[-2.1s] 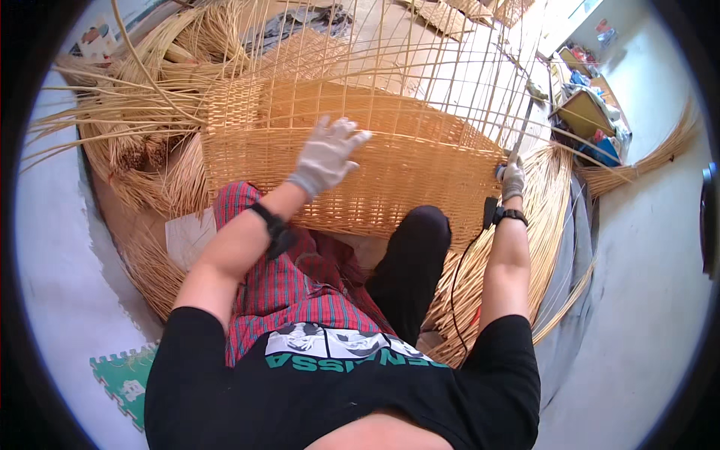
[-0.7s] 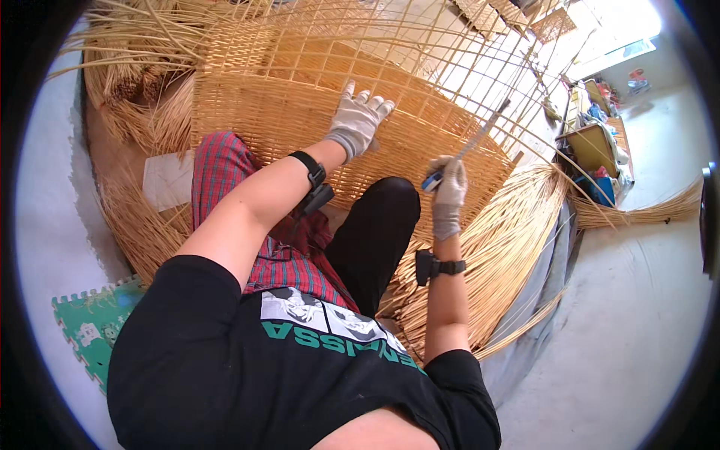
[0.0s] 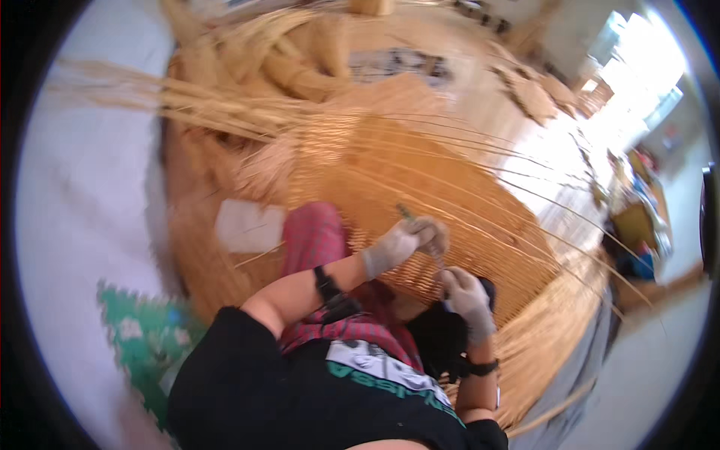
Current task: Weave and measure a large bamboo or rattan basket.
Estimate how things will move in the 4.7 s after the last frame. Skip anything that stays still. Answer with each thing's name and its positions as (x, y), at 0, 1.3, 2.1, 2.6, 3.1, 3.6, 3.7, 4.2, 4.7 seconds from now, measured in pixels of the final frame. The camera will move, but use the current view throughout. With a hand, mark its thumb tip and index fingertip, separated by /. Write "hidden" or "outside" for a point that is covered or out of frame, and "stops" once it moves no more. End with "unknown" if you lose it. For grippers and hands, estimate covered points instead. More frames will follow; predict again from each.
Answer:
large rectangular wicker basket: (416, 208) (378, 189) (381, 189) (397, 198) (434, 229) (429, 225) (414, 218) (406, 215) (403, 211)
blue tape measure: (448, 299) (443, 154) (449, 150) (541, 203) (585, 265) (577, 271) (583, 265) hidden hidden
left hand: (434, 238)/(444, 232) (294, 116)/(301, 87) (296, 114)/(301, 91) (292, 112)/(300, 97) (291, 99)/(300, 100) (264, 90)/(275, 84) (243, 112)/(251, 107) (296, 182)/(286, 171) (289, 187)/(290, 163)
right hand: (443, 276)/(438, 281) (421, 138)/(428, 152) (424, 134)/(430, 149) (536, 206)/(538, 213) (572, 257)/(574, 262) (567, 262)/(568, 264) (575, 259)/(575, 262) (411, 343)/(415, 334) (395, 189)/(394, 186)

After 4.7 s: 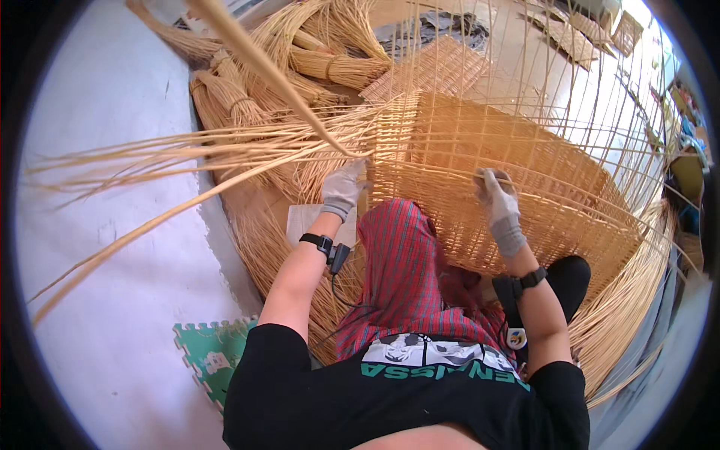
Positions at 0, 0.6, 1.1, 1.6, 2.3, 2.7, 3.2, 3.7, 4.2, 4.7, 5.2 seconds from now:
large rectangular wicker basket: (495, 191) (493, 194) (497, 185) (498, 181) (509, 184) (507, 184) (510, 190) (493, 186) (498, 185) (509, 193) (514, 192)
long rattan weaving strand: (501, 180) (478, 188) (491, 195) (470, 220) (424, 47) (410, 167) (428, 64) (526, 211) (541, 185) (560, 217) (570, 212)
left hand: (371, 184)/(366, 158) (366, 185)/(360, 167) (419, 171)/(409, 166) (422, 167)/(411, 164) (419, 174)/(409, 168) (410, 172)/(409, 161) (411, 159)/(409, 162) (448, 158)/(445, 146) (464, 170)/(458, 174) (503, 177)/(493, 174) (520, 182)/(506, 175)
right hand: (490, 173)/(487, 169) (471, 180)/(462, 179) (486, 189)/(485, 188) (458, 197)/(462, 194) (415, 61)/(423, 51) (395, 163)/(401, 161) (424, 86)/(426, 52) (520, 209)/(520, 207) (541, 168)/(553, 155) (559, 210)/(567, 212) (573, 210)/(576, 204)

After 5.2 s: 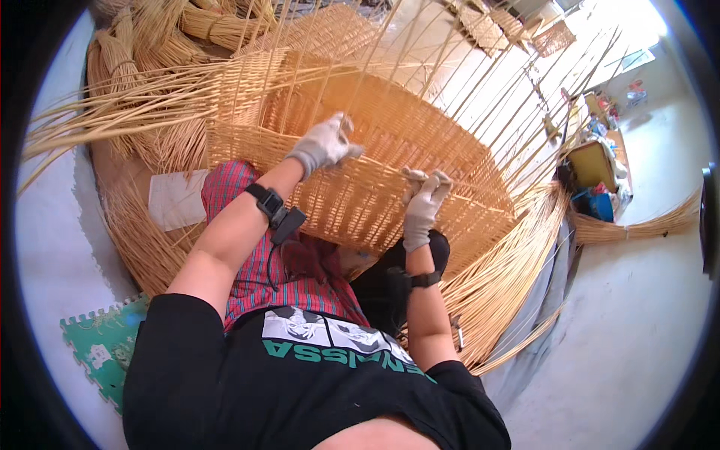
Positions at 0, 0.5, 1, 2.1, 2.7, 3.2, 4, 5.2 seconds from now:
large rectangular wicker basket: (360, 155) (371, 158) (392, 169) (408, 178) (410, 180) (420, 187) (365, 165) (337, 148)
long rattan weaving strand: (425, 178) (452, 171) (484, 209) (528, 188) (514, 217) (507, 211) hidden hidden
left hand: (366, 144)/(353, 137) (402, 166)/(391, 166) (412, 147)/(402, 127) (469, 194)/(456, 195) (487, 218)/(494, 200) (465, 215)/(490, 196) (468, 224)/(489, 200) (179, 147)/(177, 130)
right hand: (429, 177)/(434, 170) (449, 162)/(457, 157) (469, 205)/(470, 202) (532, 190)/(537, 178) (516, 206)/(512, 210) (474, 214)/(498, 196) (484, 215)/(504, 198) (144, 207)/(128, 186)

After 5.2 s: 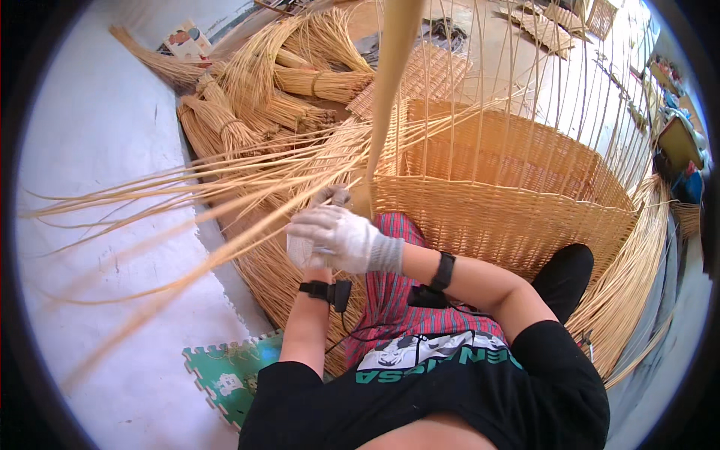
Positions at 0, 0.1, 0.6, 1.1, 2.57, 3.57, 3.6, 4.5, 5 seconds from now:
long rattan weaving strand: hidden (315, 253) (320, 289) (413, 231) (400, 114) (499, 170) (499, 171) (514, 187) (497, 93)
left hand: (338, 198)/(332, 182) (339, 202)/(336, 184) (346, 215)/(351, 194) (324, 134)/(329, 115) (394, 175)/(372, 163) (398, 169)/(396, 168) (411, 166)/(412, 165) (441, 174)/(425, 177) (477, 170)/(471, 183)
right hand: (317, 254)/(301, 235) (318, 271)/(297, 253) (312, 303)/(318, 282) (393, 254)/(405, 248) (394, 121)/(395, 120) (489, 173)/(493, 169) (490, 173)/(494, 169) (515, 177)/(509, 186) (501, 107)/(505, 92)

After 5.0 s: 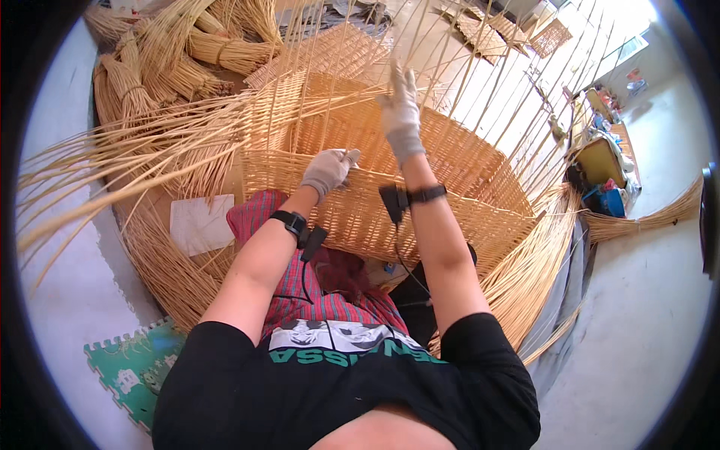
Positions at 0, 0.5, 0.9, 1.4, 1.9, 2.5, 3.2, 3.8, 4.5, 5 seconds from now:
large rectangular wicker basket: (382, 178) (392, 179) (395, 175) (405, 180) (414, 182) (426, 185) (423, 184) (384, 172) (384, 166) (393, 165)
long rattan weaving strand: (394, 79) (455, 183) (445, 117) (494, 218) (514, 214) (515, 203) (537, 221) (518, 213) hidden hidden
left hand: (359, 155)/(351, 167) (372, 143)/(353, 126) (408, 170)/(398, 180) (442, 179)/(437, 159) (457, 186)/(446, 179) (480, 208)/(470, 210) (506, 208)/(500, 207) (503, 223)/(513, 198) (263, 181)/(250, 157) (254, 171)/(247, 147)
right hand: (394, 93)/(401, 78) (434, 180)/(436, 179) (450, 147)/(466, 129) (489, 210)/(489, 210) (509, 210)/(515, 199) (514, 202)/(527, 192) (539, 198)/(551, 186) (513, 208)/(512, 206) (517, 168)/(519, 159) (280, 95)/(288, 109)

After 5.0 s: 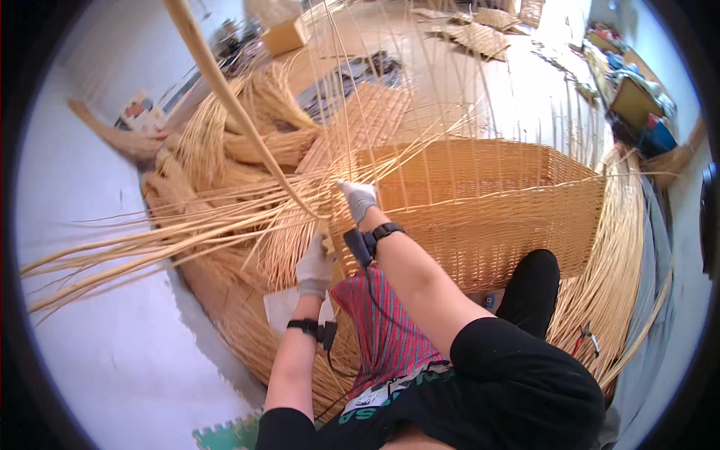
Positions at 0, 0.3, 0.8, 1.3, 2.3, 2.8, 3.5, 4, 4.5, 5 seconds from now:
large rectangular wicker basket: (461, 211) (466, 209) (458, 217) (459, 219) (449, 217) (452, 214) (456, 212) (462, 215) (468, 209) (482, 210)
long rattan weaving strand: (360, 180) (371, 174) (354, 142) (324, 142) (443, 196) (446, 197) (432, 145) (511, 201) (528, 194) (550, 208)
left hand: (337, 255)/(323, 236) (334, 251)/(326, 219) (340, 247)/(329, 217) (338, 251)/(326, 222) (367, 208)/(367, 197) (377, 203)/(376, 203) (416, 200)/(411, 207) (445, 195)/(430, 184) (469, 194)/(456, 196) (499, 189)/(491, 187)
right hand: (335, 179)/(347, 189) (341, 188)/(360, 180) (340, 149)/(357, 126) (325, 123)/(333, 122) (426, 193)/(433, 187) (438, 185)/(441, 173) (430, 156)/(436, 135) (496, 202)/(496, 199) (522, 179)/(527, 163) (537, 199)/(542, 195)

